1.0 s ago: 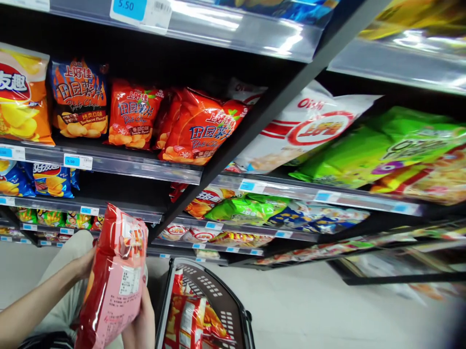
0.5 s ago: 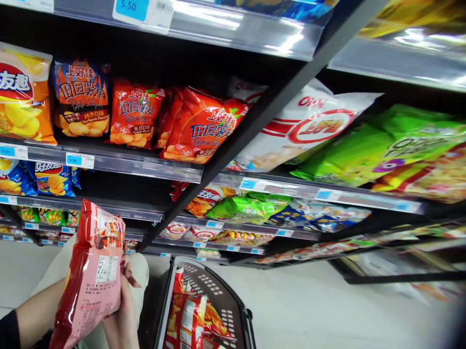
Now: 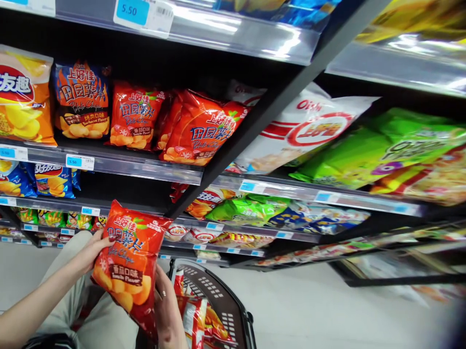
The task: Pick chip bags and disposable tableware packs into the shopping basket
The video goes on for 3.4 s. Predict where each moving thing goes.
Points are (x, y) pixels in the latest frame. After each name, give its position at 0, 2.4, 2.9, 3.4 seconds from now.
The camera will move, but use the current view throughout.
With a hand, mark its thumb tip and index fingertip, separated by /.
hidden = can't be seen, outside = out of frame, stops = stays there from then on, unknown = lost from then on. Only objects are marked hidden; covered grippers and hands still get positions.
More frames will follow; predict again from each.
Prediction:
red tomato chip bag: (131, 262) hidden hidden (209, 328)
red tomato chip bag: (135, 116) (131, 122) (113, 114) (106, 267)
left hand: (117, 237)/(116, 231) (133, 139)/(111, 127) (115, 138)/(89, 115) (94, 288)/(94, 250)

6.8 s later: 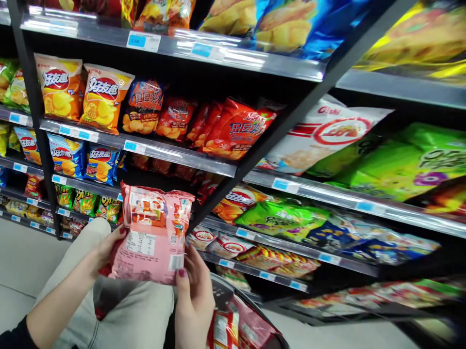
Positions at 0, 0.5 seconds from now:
right hand: (178, 269)/(188, 247) (140, 271)/(169, 233)

